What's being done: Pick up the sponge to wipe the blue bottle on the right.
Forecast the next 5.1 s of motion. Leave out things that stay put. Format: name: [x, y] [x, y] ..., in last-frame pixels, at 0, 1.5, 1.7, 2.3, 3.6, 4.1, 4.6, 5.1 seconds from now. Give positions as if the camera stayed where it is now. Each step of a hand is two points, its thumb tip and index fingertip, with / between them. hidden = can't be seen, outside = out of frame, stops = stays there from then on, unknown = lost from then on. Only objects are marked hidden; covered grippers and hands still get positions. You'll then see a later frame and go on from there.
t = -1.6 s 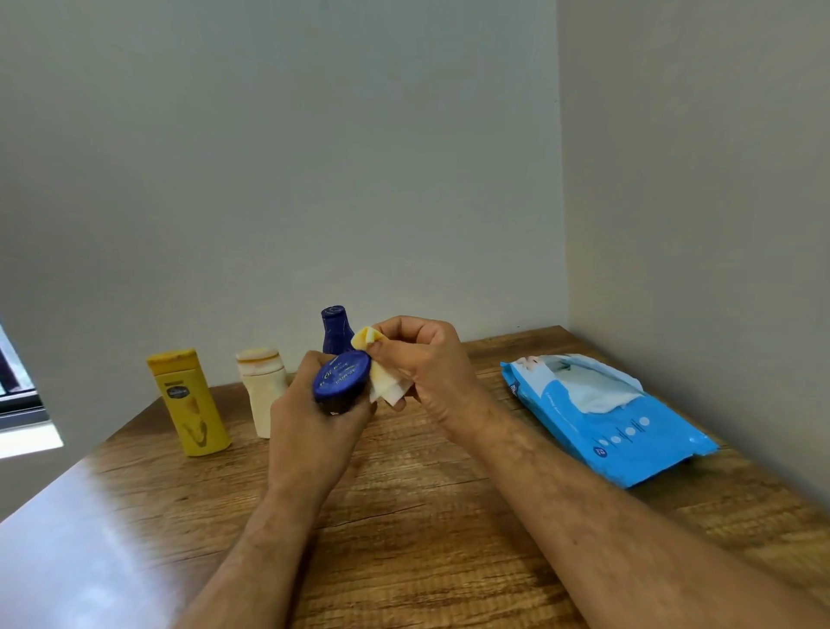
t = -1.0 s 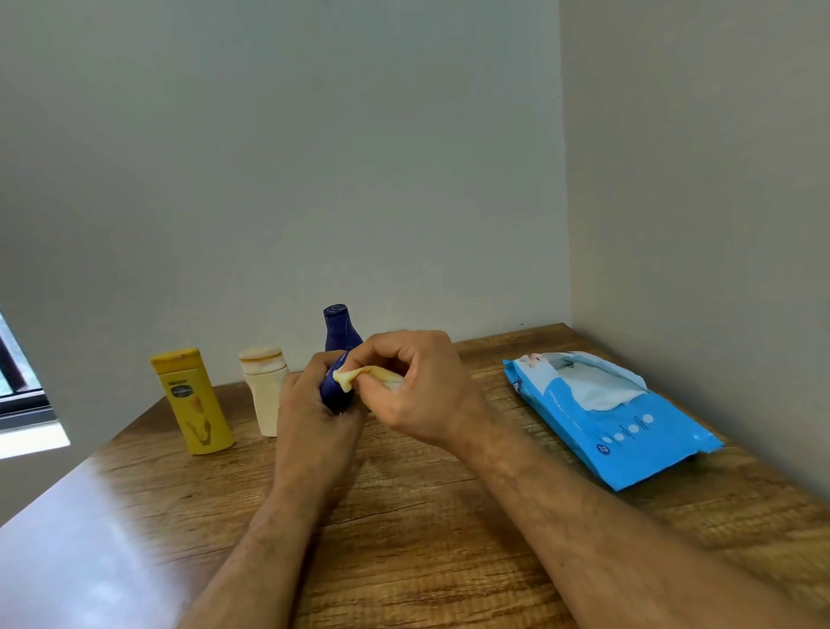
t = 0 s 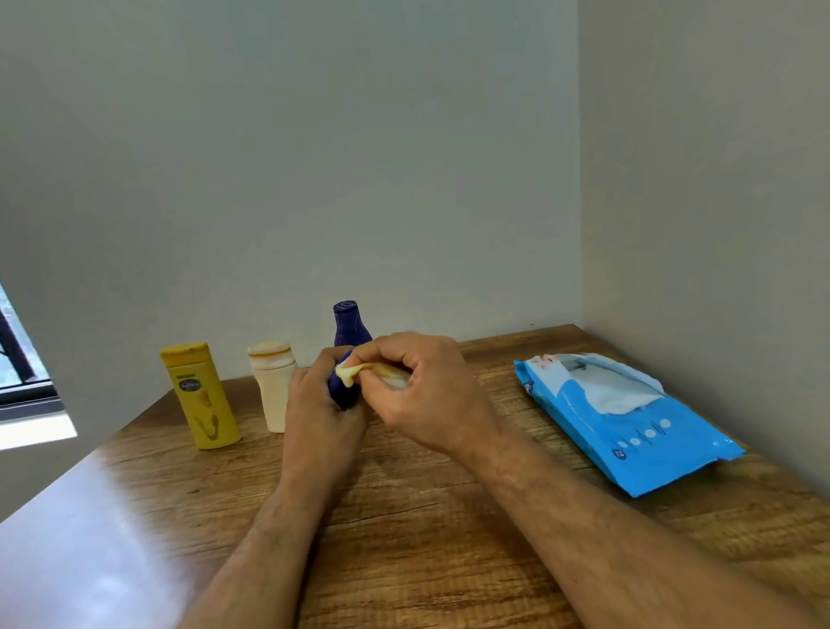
dark blue plastic bottle: [342, 386] [343, 380] [351, 375] [361, 386] [347, 389] [337, 384] stops
folded yellowish-white wipe: [367, 374] [374, 372] [400, 344] [382, 354] [387, 346] [383, 349] [374, 360] [381, 347]
left hand: [372, 389]/[369, 354] [382, 381]/[369, 348] [378, 393]/[375, 351] [341, 343]/[356, 338] [378, 399]/[366, 370] [366, 397]/[358, 377] stops
right hand: [361, 371]/[345, 358] [367, 374]/[354, 362] [391, 343]/[379, 334] [367, 340]/[366, 342] [386, 348]/[370, 333] [381, 347]/[367, 338] [371, 360]/[357, 349] [378, 344]/[365, 334]

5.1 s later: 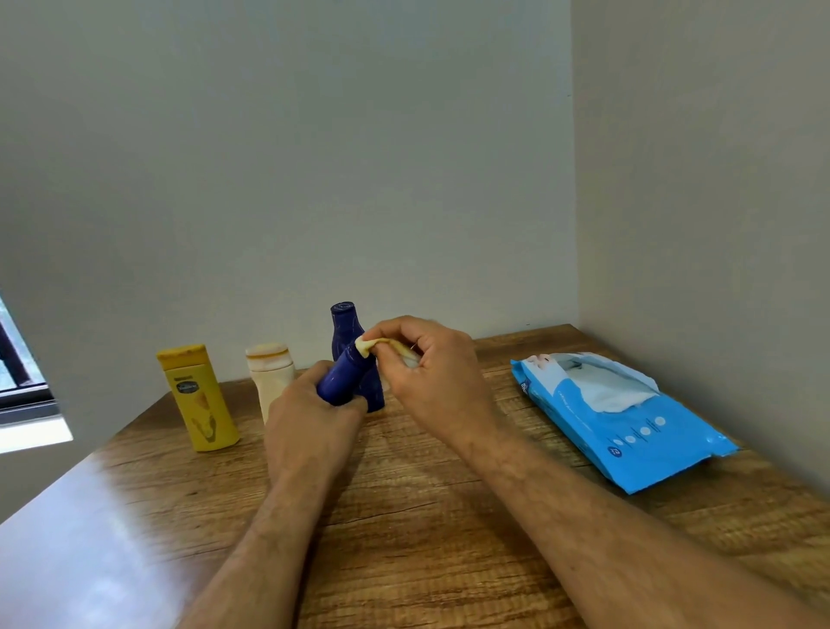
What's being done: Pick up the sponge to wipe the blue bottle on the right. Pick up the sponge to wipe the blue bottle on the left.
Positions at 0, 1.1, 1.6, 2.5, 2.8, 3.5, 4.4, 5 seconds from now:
dark blue plastic bottle: [337, 384] [339, 384] [332, 381] [370, 408] [391, 399] [427, 364] [441, 344] [439, 330]
folded yellowish-white wipe: [379, 348] [375, 355] [388, 352] [394, 352] [431, 343] [466, 336] [475, 339] [448, 338]
left hand: [364, 398]/[354, 372] [365, 397]/[356, 368] [374, 397]/[365, 378] [349, 356]/[381, 362] [405, 390]/[394, 354] [432, 382]/[420, 359] [443, 383]/[421, 348] [415, 391]/[399, 374]
right hand: [376, 345]/[363, 335] [377, 353]/[362, 342] [385, 347]/[372, 340] [398, 343]/[390, 345] [430, 328]/[424, 324] [471, 324]/[466, 318] [480, 334]/[480, 325] [452, 330]/[450, 323]

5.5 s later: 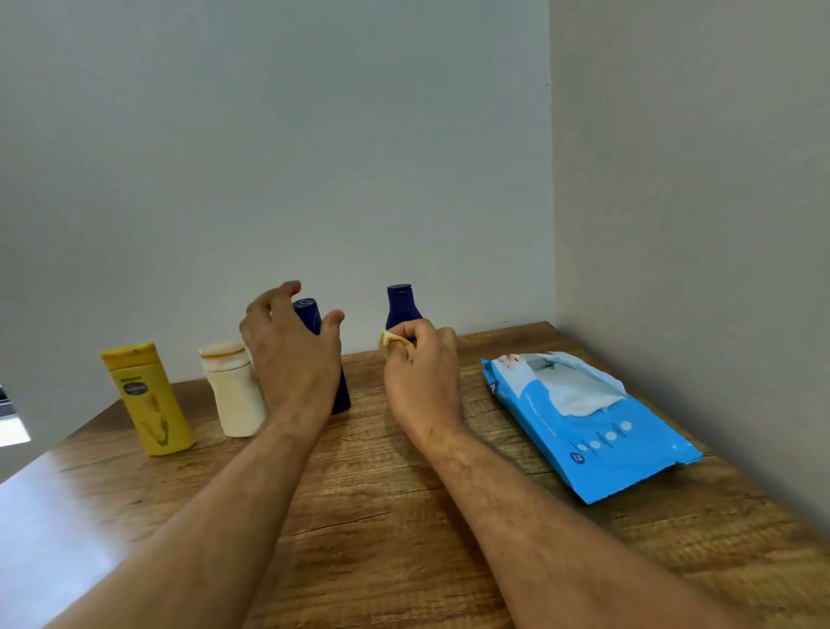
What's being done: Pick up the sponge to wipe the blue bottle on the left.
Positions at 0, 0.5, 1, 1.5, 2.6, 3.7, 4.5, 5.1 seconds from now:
dark blue plastic bottle: [324, 358] [333, 385] [305, 439] [291, 428] [293, 409] [297, 403] [298, 410] [294, 400]
folded yellowish-white wipe: [394, 341] [389, 335] [319, 371] [306, 401] [289, 406] [285, 441] [302, 381] [310, 361]
left hand: [335, 310]/[295, 284] [316, 308]/[290, 302] [309, 352]/[331, 358] [275, 346]/[309, 359] [270, 354]/[306, 350] [271, 364]/[303, 349] [274, 357]/[311, 361] [281, 360]/[310, 356]
right hand: [391, 336]/[390, 324] [389, 325]/[387, 314] [318, 365]/[309, 359] [310, 398]/[292, 396] [291, 401]/[278, 404] [285, 438]/[268, 434] [310, 378]/[286, 376] [318, 359]/[301, 350]

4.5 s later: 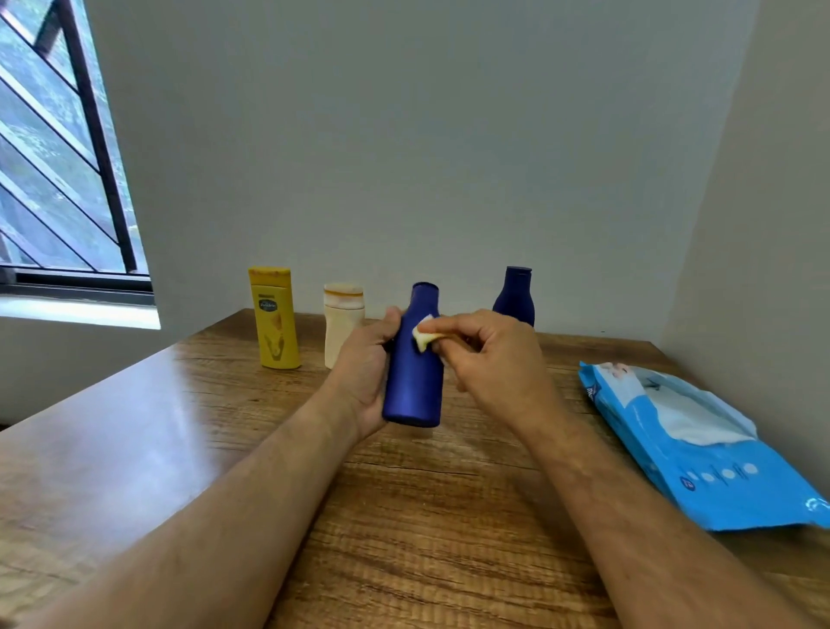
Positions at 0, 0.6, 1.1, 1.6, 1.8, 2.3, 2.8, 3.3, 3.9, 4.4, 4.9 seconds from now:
dark blue plastic bottle: [416, 359] [416, 350] [423, 364] [417, 345] [427, 354] [421, 349] [432, 364] [412, 344] [412, 350] [395, 326] [408, 340]
folded yellowish-white wipe: [425, 335] [437, 318] [420, 348] [404, 378] [432, 320] [421, 344] [432, 332] [410, 349] [411, 352] [399, 382] [406, 365]
left hand: [399, 307]/[431, 319] [406, 311]/[431, 314] [424, 311]/[464, 345] [397, 302]/[448, 332] [417, 310]/[459, 327] [402, 315]/[444, 325] [422, 315]/[456, 343] [393, 305]/[427, 328] [405, 307]/[431, 335] [384, 292]/[410, 308] [409, 302]/[444, 321]
right hand: [431, 334]/[415, 326] [444, 319]/[432, 306] [427, 340]/[411, 329] [412, 369]/[392, 360] [439, 319]/[423, 308] [430, 341]/[409, 335] [443, 330]/[422, 320] [418, 347]/[402, 337] [416, 351]/[405, 339] [408, 384]/[390, 372] [412, 371]/[396, 356]

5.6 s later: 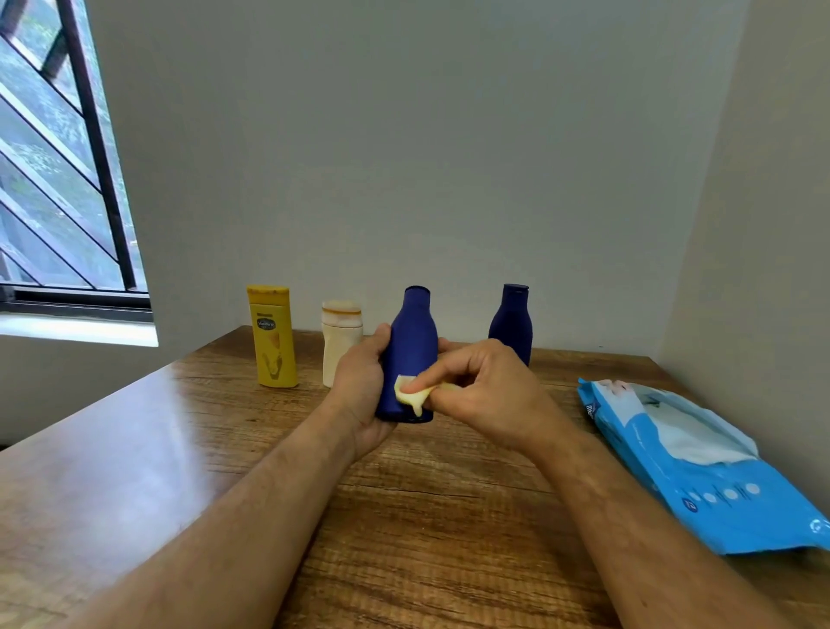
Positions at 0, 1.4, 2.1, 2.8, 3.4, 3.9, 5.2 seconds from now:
dark blue plastic bottle: [410, 357] [423, 371] [423, 375] [426, 372] [421, 379] [418, 378] [419, 370]
folded yellowish-white wipe: [412, 394] [438, 314] [466, 312] [452, 324] [423, 336] [439, 330] [442, 340]
left hand: [390, 326]/[425, 337] [407, 322]/[442, 338] [424, 323]/[449, 350] [428, 359]/[451, 340] [421, 363]/[435, 330] [416, 359]/[432, 328] [431, 356]/[445, 333]
right hand: [418, 392]/[401, 383] [448, 321]/[440, 299] [468, 312]/[461, 293] [458, 323]/[451, 305] [429, 342]/[417, 321] [445, 338]/[435, 324] [442, 344]/[437, 337]

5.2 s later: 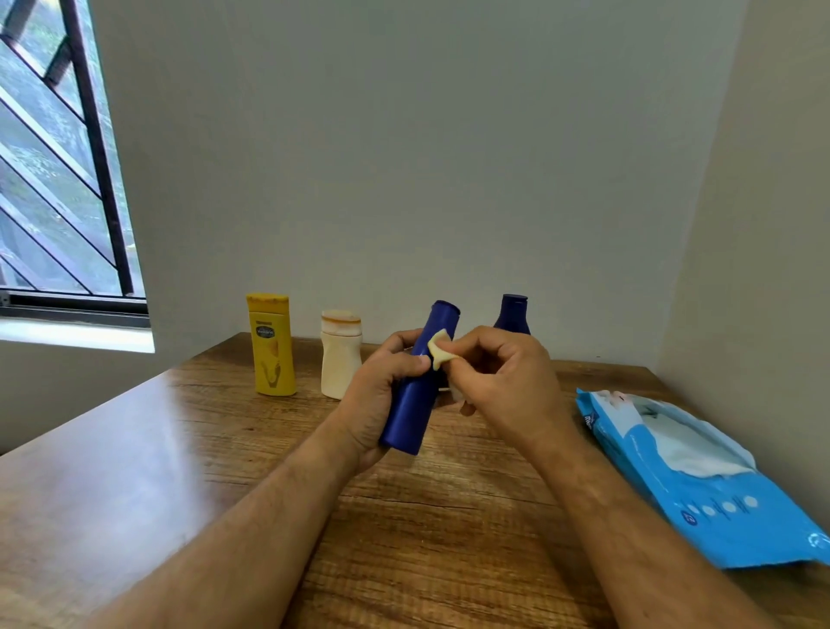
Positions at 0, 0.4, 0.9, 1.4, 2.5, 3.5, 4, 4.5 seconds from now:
dark blue plastic bottle: [419, 380] [430, 385] [433, 383] [431, 377] [422, 345] [423, 357] [421, 355] [418, 362]
folded yellowish-white wipe: [442, 350] [467, 324] [470, 321] [469, 326] [428, 346] [454, 325] [453, 332] [446, 338]
left hand: [431, 366]/[445, 343] [439, 372]/[454, 342] [434, 358]/[456, 344] [416, 346]/[448, 342] [417, 326]/[427, 296] [403, 329]/[432, 311] [454, 365]/[451, 331] [448, 379]/[452, 362]
right hand: [442, 355]/[437, 348] [468, 329]/[465, 322] [473, 326]/[468, 317] [476, 328]/[465, 315] [434, 351]/[423, 337] [462, 331]/[452, 314] [459, 339]/[450, 321] [449, 344]/[439, 334]

